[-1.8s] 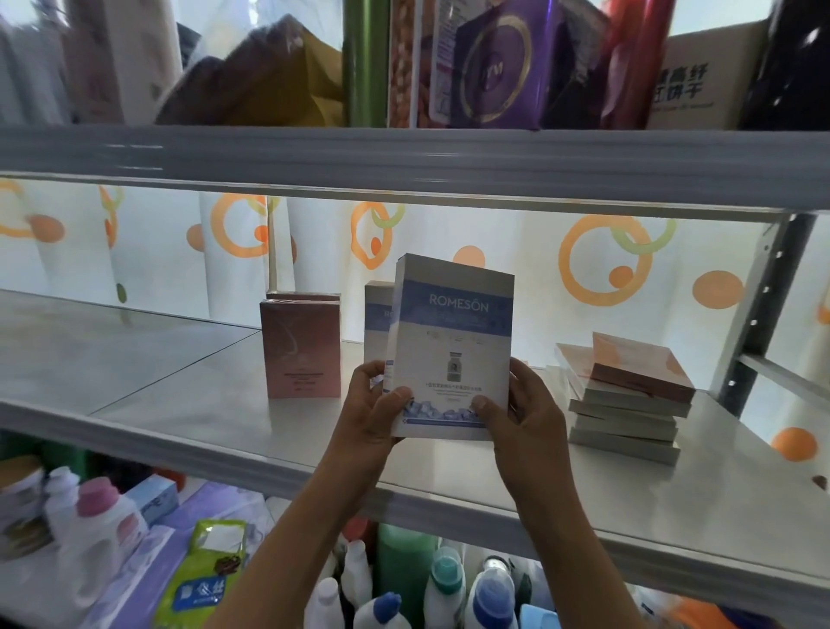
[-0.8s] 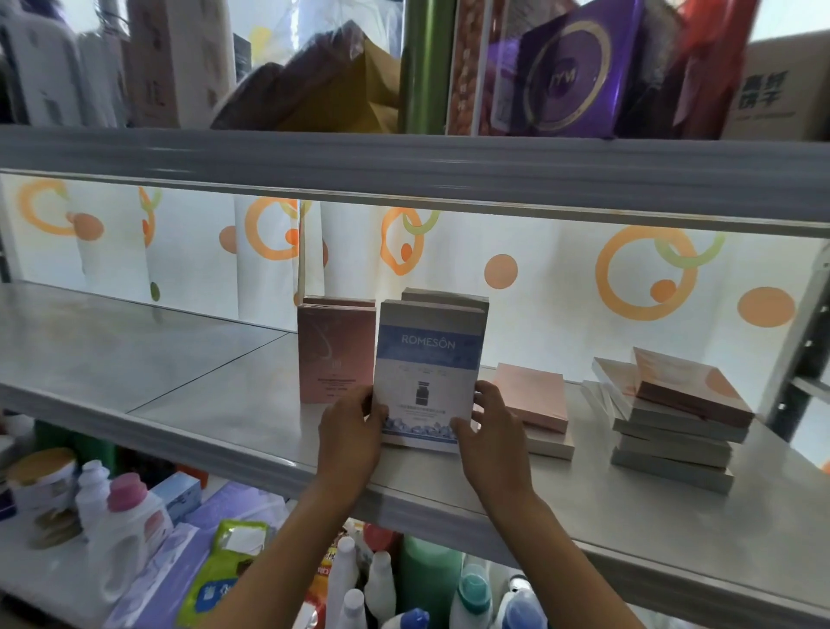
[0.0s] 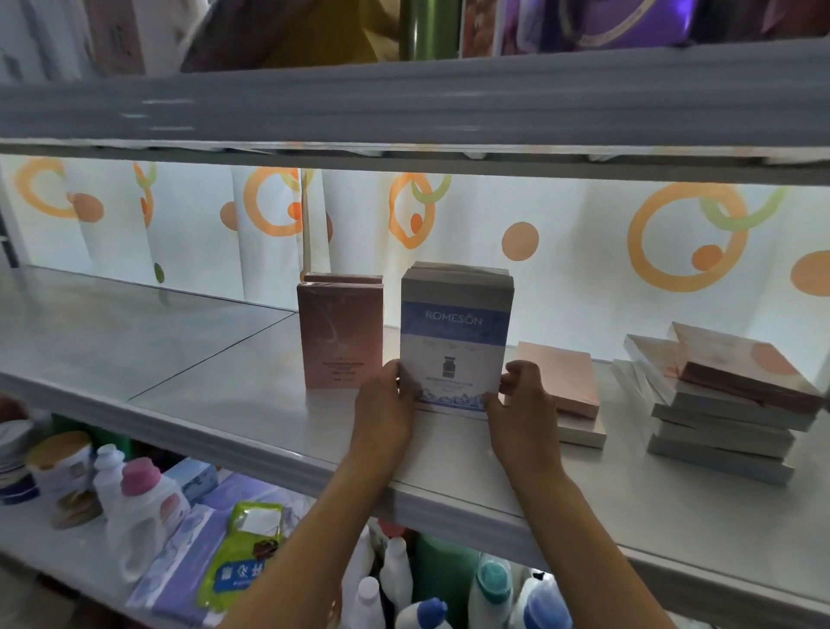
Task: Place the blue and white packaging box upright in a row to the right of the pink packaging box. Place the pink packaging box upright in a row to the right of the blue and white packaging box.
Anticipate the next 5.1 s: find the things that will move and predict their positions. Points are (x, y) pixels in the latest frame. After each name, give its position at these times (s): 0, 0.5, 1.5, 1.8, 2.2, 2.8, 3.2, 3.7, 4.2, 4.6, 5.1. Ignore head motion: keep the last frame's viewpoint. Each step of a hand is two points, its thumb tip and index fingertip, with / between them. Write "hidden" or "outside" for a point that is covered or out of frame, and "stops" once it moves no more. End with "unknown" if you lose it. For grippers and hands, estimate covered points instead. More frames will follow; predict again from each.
pink box: (560, 376) (560, 376) (574, 381) (594, 346) (623, 345) (614, 343) (632, 349) (589, 426) (584, 428) (607, 415) (567, 388)
left hand: (416, 374)/(415, 370) (439, 387)/(445, 382) (562, 418)/(572, 407) (579, 416)/(585, 404) (591, 410)/(580, 349) (579, 428)/(581, 378) (608, 395)/(597, 365) (539, 401)/(540, 361) (535, 439)/(538, 421) (557, 426)/(575, 421) (529, 403)/(543, 400)
right hand: (488, 393)/(505, 368) (529, 380)/(536, 361) (591, 402)/(593, 415) (606, 388)/(637, 363) (616, 387)/(632, 370) (639, 384)/(649, 360) (696, 364)/(680, 352) (607, 326)/(607, 332) (629, 324)/(633, 364) (646, 336)/(650, 336) (603, 306)/(602, 310)

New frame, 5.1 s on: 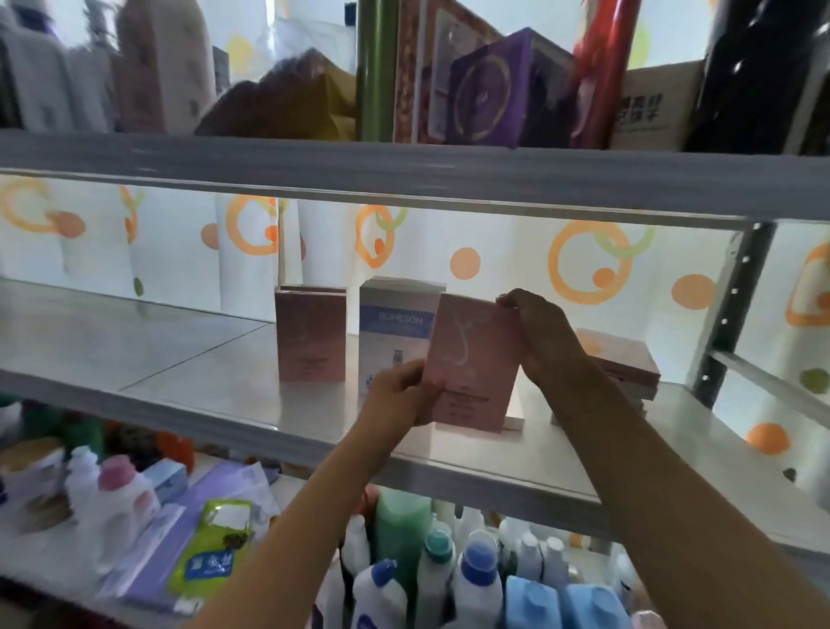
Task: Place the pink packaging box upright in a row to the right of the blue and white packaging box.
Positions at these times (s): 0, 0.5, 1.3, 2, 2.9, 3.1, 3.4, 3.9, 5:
pink box: (472, 362) (475, 352) (528, 354) (504, 341) (449, 350) (414, 347) (360, 359) (305, 369) (314, 351)
left hand: (444, 371)/(456, 371) (446, 356)/(453, 353) (499, 362)/(481, 333) (468, 346)/(459, 325) (436, 341)/(458, 342) (406, 340)/(427, 347) (308, 341)/(341, 365) (247, 359)/(269, 360) (279, 364)/(280, 368)
right hand: (497, 305)/(495, 307) (492, 285)/(495, 302) (556, 305)/(524, 314) (553, 291)/(505, 299) (472, 291)/(437, 303) (414, 317)/(411, 300) (343, 329)/(367, 338) (316, 380)/(320, 345) (326, 364)/(329, 351)

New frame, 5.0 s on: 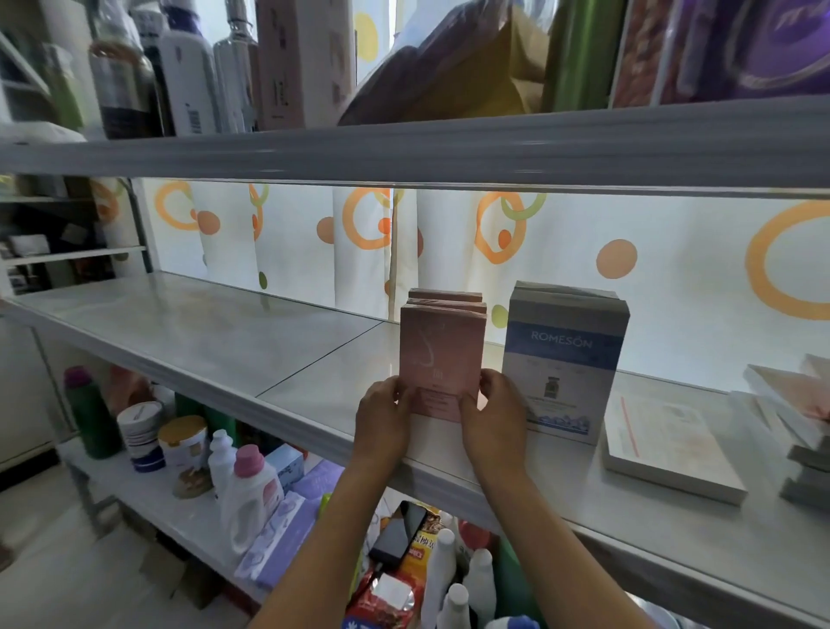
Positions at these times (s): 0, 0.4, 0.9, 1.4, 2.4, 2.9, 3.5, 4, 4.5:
pink box: (818, 376) (818, 376) (818, 376) (818, 376) outside outside outside outside (799, 391)
left hand: (410, 383)/(409, 384) (406, 383)/(406, 382) (417, 448)/(412, 440) (604, 489)/(603, 433) outside outside outside outside outside
right hand: (465, 387)/(467, 371) (468, 383)/(466, 381) (464, 421)/(475, 412) (660, 472)/(638, 459) outside outside outside outside outside

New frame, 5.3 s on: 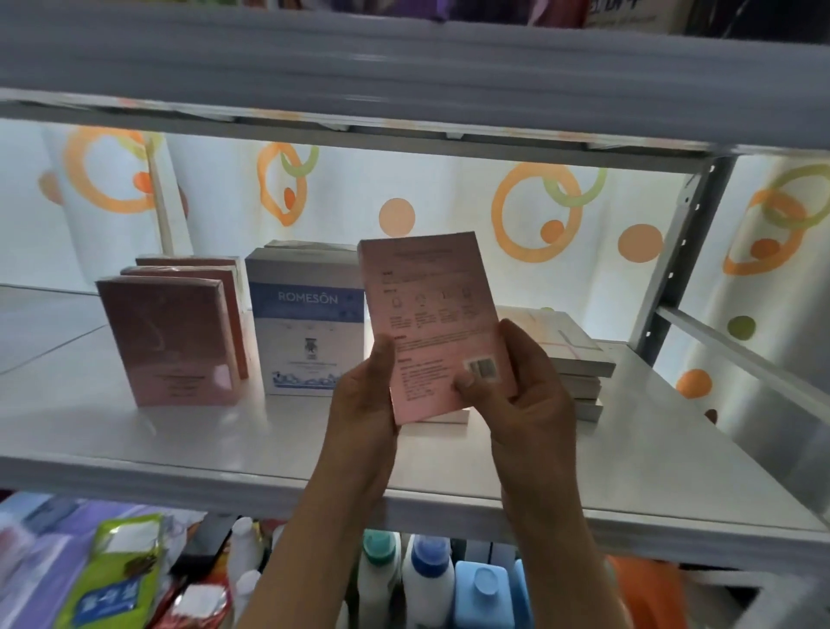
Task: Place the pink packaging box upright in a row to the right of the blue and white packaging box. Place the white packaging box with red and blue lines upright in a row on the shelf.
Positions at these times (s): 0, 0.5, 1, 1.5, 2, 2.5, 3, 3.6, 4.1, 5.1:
pink box: (436, 327) (377, 320) (294, 336) (237, 380) (183, 380) (183, 365) (181, 367) (177, 365) (168, 371) (168, 371)
stack of white boxes: (580, 394) (580, 394) (580, 394) (580, 394) (580, 394) (580, 394) (580, 394) (580, 394) (580, 394) (555, 387)
left hand: (402, 332)/(429, 330) (314, 329)/(361, 322) (211, 360)/(299, 364) (187, 436)/(159, 382) (133, 424)/(90, 387) (128, 397)/(97, 367) (128, 396)/(90, 365) (112, 383)/(59, 355) (161, 442)/(165, 432) (523, 317)/(499, 334)
right hand: (459, 367)/(491, 321) (427, 374)/(432, 329) (306, 375)/(264, 377) (117, 421)/(145, 413) (161, 372)/(172, 399) (197, 394)/(178, 395) (201, 399)/(203, 376) (200, 406)/(233, 370) (226, 431)/(221, 394) (580, 334)/(589, 348)

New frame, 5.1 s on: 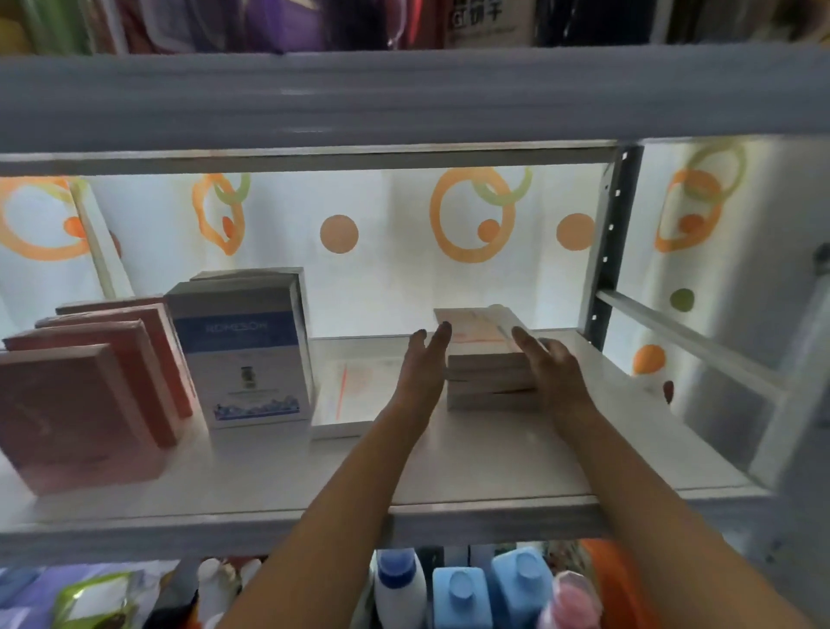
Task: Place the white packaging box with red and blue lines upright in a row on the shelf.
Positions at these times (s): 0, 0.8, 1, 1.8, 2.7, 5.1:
white box with red and blue lines: (480, 332) (586, 329) (586, 311) (478, 286) (475, 307) (479, 317)
stack of white boxes: (490, 383) (588, 366) stops
left hand: (454, 318)/(441, 337) (561, 333)/(560, 342) (552, 327)/(550, 319) (465, 324)/(455, 323) (397, 314)/(422, 309) (471, 364)/(467, 351)
right hand: (513, 328)/(529, 339) (614, 340)/(611, 350) (611, 332)/(619, 320) (515, 317)/(536, 293) (516, 311)/(542, 294) unknown

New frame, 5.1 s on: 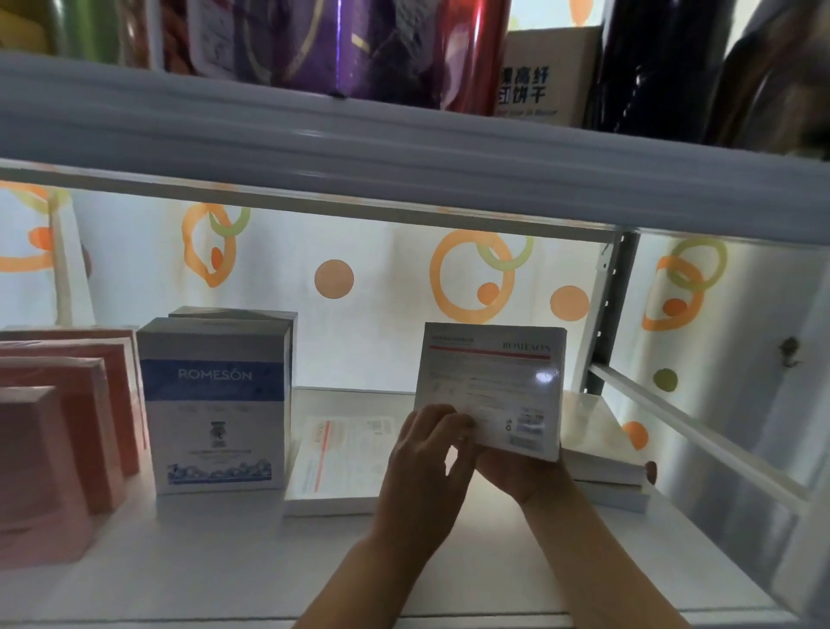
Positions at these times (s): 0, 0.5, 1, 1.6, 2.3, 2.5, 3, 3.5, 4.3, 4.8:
white box with red and blue lines: (490, 389) (495, 411) (446, 364) (483, 380) (489, 401) (490, 400) (484, 417) (475, 467) stops
white box with red and blue lines: (340, 462) (340, 462) (340, 462) (340, 462) (340, 462) (340, 462) (331, 466) (344, 514) (361, 517) (400, 473)
left hand: (478, 441)/(475, 425) (515, 460)/(473, 403) (396, 382)/(400, 373) (404, 398)/(399, 378) (413, 403)/(410, 403) (414, 402)/(408, 397) (407, 455)/(391, 427) (394, 559)/(383, 521) (308, 478)/(304, 477) (333, 454)/(331, 442)

